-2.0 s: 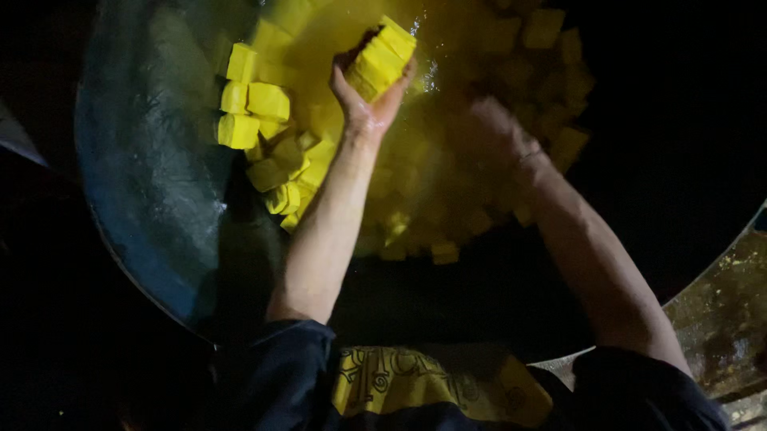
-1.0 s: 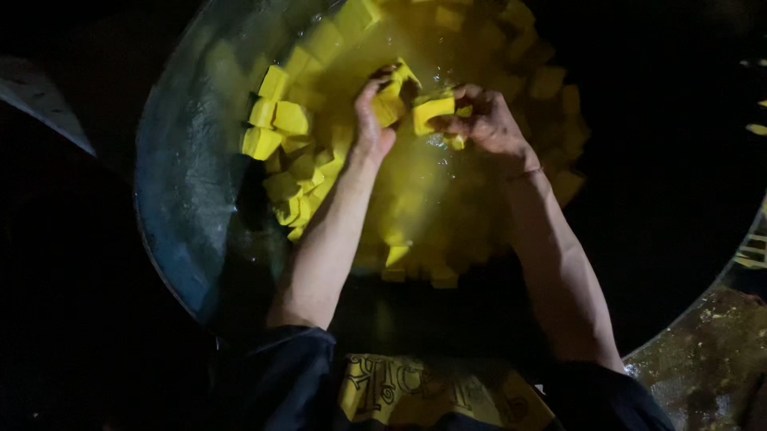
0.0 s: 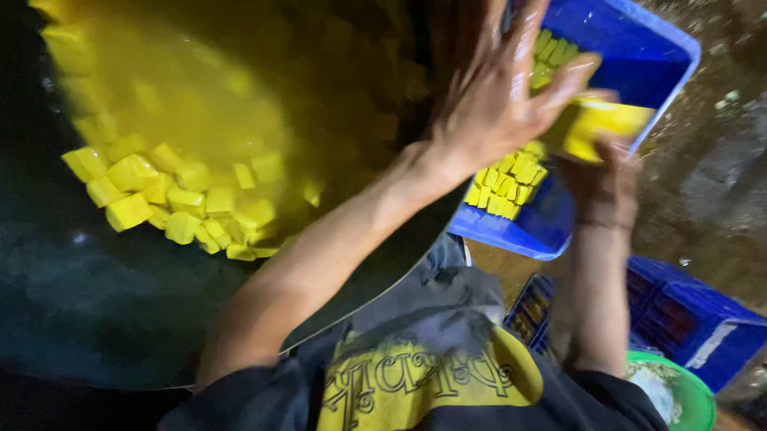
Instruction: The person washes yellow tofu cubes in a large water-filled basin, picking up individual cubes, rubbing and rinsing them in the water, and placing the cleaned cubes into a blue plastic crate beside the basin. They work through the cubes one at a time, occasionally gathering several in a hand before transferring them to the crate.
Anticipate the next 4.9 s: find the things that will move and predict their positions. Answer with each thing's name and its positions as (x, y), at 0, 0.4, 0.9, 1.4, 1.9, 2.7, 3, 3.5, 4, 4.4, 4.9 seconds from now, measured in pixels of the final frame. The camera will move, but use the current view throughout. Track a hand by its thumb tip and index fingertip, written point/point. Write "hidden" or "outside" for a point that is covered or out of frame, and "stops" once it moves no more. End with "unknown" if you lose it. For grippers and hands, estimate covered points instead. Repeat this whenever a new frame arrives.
stack of yellow tofu cubes: hidden hidden hidden hidden (299, 124) (277, 66) (211, 71) (209, 80) (223, 46) outside (582, 144)
left hand: (593, 67)/outside (473, 71)/(446, 26) (370, 202)/(365, 180) (339, 174)/(345, 158) (307, 133)/(295, 106) (238, 65)/(252, 37) (179, 92)/(179, 54) (177, 96)/(178, 66) (196, 43)/(195, 15) outside (575, 104)/(548, 26)
right hand: (587, 127)/(572, 108) (442, 137)/(452, 129) (425, 114)/(439, 88) (409, 107)/(422, 105) (315, 64)/(323, 60) (241, 39)/outside (285, 6)/outside (293, 49)/(287, 26) (234, 40)/(227, 27) (239, 34)/outside (591, 136)/(573, 121)

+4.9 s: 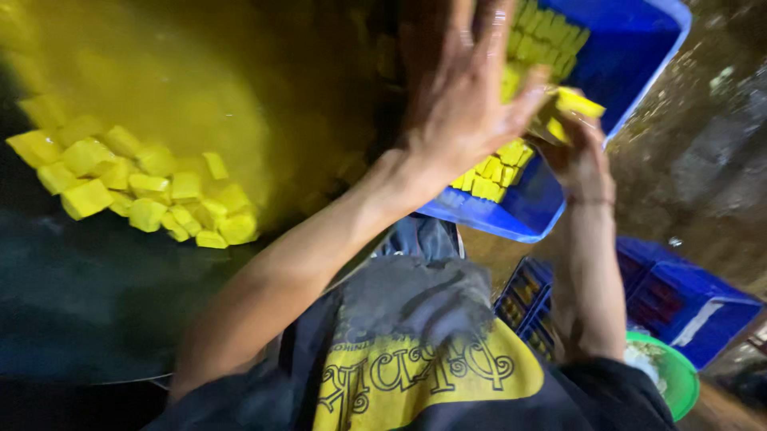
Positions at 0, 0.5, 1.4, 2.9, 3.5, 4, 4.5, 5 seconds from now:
stack of yellow tofu cubes: hidden hidden hidden (208, 3) (156, 18) (162, 27) outside outside
left hand: (551, 65)/outside (370, 74)/(358, 7) (307, 112)/(300, 90) outside (110, 36)/outside (136, 39)/(136, 8) outside outside
right hand: (574, 107)/(557, 91) (505, 101)/(523, 89) (365, 127)/(355, 105) outside (309, 24)/outside (296, 76)/(294, 46) outside (482, 64)/outside

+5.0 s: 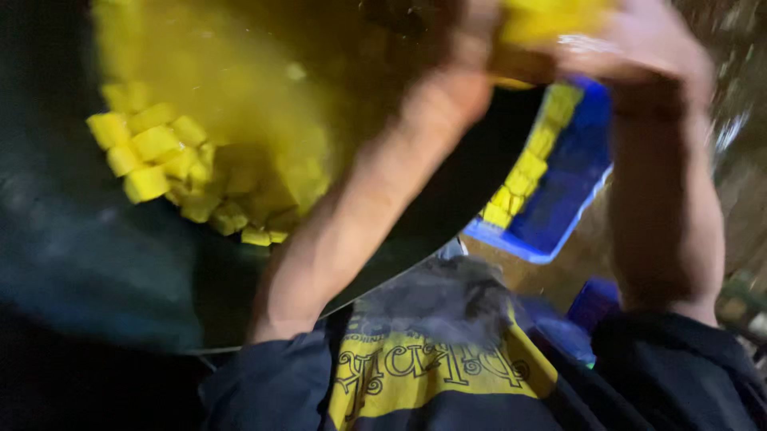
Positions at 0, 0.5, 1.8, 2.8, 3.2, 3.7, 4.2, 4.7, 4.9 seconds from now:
stack of yellow tofu cubes: (545, 24) (489, 112) hidden hidden hidden hidden hidden hidden hidden
stack of yellow tofu cubes: hidden hidden hidden (284, 43) (291, 74) (270, 49) outside (598, 130) (542, 131)
left hand: (534, 2)/outside (558, 84)/(544, 10) (346, 94)/(348, 69) (250, 39)/(264, 26) (258, 67)/(271, 43) (237, 60)/(248, 28) outside (588, 84)/(572, 15) (527, 90)/(525, 19)
right hand: (573, 72)/outside (473, 104)/(483, 102) (401, 88)/(399, 72) (308, 12)/(293, 4) (301, 26)/(286, 16) (346, 29)/(338, 7) (299, 30)/outside (624, 133)/(607, 108) (542, 123)/(533, 122)

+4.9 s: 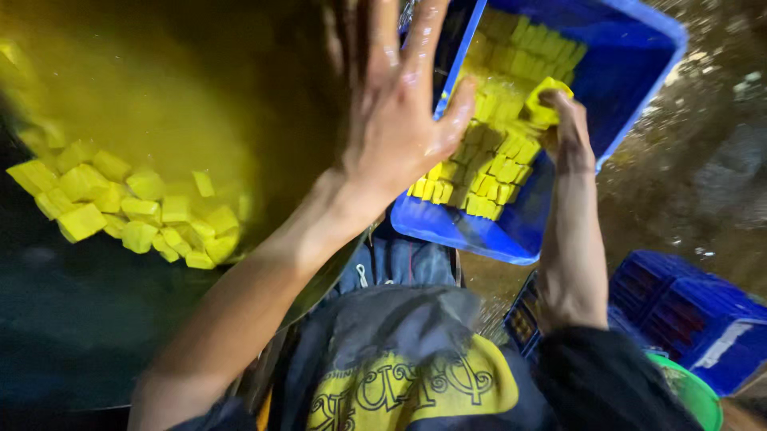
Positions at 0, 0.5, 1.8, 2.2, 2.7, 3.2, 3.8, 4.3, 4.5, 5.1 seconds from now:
stack of yellow tofu cubes: hidden hidden hidden (230, 95) (204, 65) (231, 70) (221, 90) (154, 55) (140, 34) (617, 63)
left hand: (467, 83)/outside (278, 91)/(256, 49) (250, 113)/(244, 92) (243, 92)/(217, 76) (180, 55)/(191, 34) (191, 81)/(209, 51) (190, 87)/(194, 65) (132, 62)/(131, 26) (119, 43)/outside (525, 2)/outside
right hand: (545, 94)/(536, 91) (530, 87)/(546, 78) (180, 42)/(193, 33) (176, 25)/(182, 22) (180, 52)/(187, 45) (159, 12)/outside (111, 28)/(91, 5) (157, 56)/(157, 37) (113, 40)/(117, 4) (624, 170)/outside

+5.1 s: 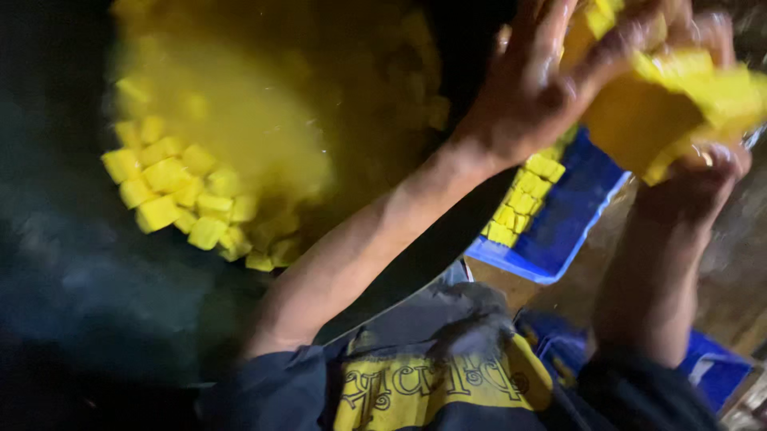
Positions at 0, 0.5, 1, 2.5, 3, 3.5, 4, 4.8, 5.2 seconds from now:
stack of yellow tofu cubes: (659, 102) (505, 129) hidden hidden hidden hidden hidden hidden hidden
stack of yellow tofu cubes: hidden hidden hidden (309, 88) (271, 79) (308, 111) (263, 83) (592, 151) (510, 158)
left hand: (589, 65)/(587, 2) (539, 88)/(551, 28) (333, 181)/(318, 158) (294, 81)/(299, 68) (249, 80)/(258, 59) (273, 116)/(288, 98) (241, 79)/(251, 62) (573, 118)/(567, 39) (510, 131)/(530, 58)
right hand: (674, 161)/(671, 65) (474, 121)/(491, 115) (509, 92)/(528, 50) (311, 18)/(309, 3) (271, 77)/(271, 50) (194, 103)/(206, 95) (256, 87)/(246, 55) (601, 156)/(594, 132) (502, 147)/(531, 153)

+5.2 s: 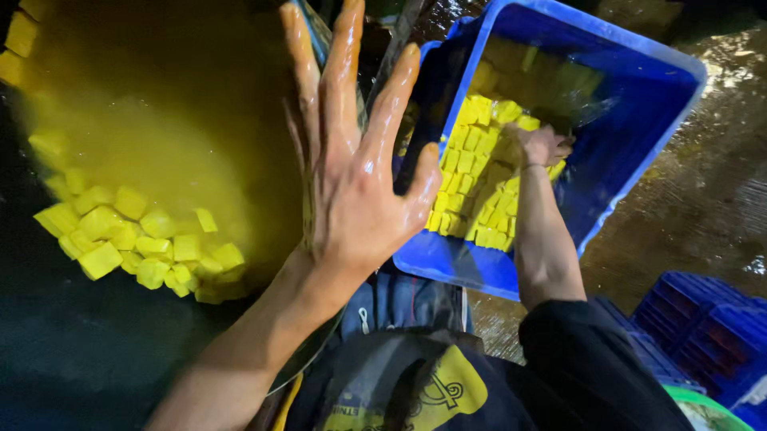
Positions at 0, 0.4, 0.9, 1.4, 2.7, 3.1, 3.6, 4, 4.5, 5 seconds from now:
stack of yellow tofu cubes: hidden hidden hidden hidden (203, 88) (255, 101) (241, 110) (147, 60) (441, 80) (510, 57)
left hand: (428, 152)/(418, 53) (281, 142)/(265, 97) (271, 181)/(260, 153) (286, 164)/(291, 154) (173, 95)/(170, 71) (223, 124)/(246, 99) (207, 117)/(220, 91) (137, 56)/(134, 21) (460, 22)/outside (484, 58)/outside
right hand: (515, 115)/(555, 118) (501, 95)/(510, 85) (285, 178)/(277, 135) (332, 166)/(334, 149) (191, 85)/(171, 60) (99, 148)/(89, 101) (99, 98)/(83, 75) (151, 105)/(104, 74) (398, 219)/outside (492, 45)/(522, 27)

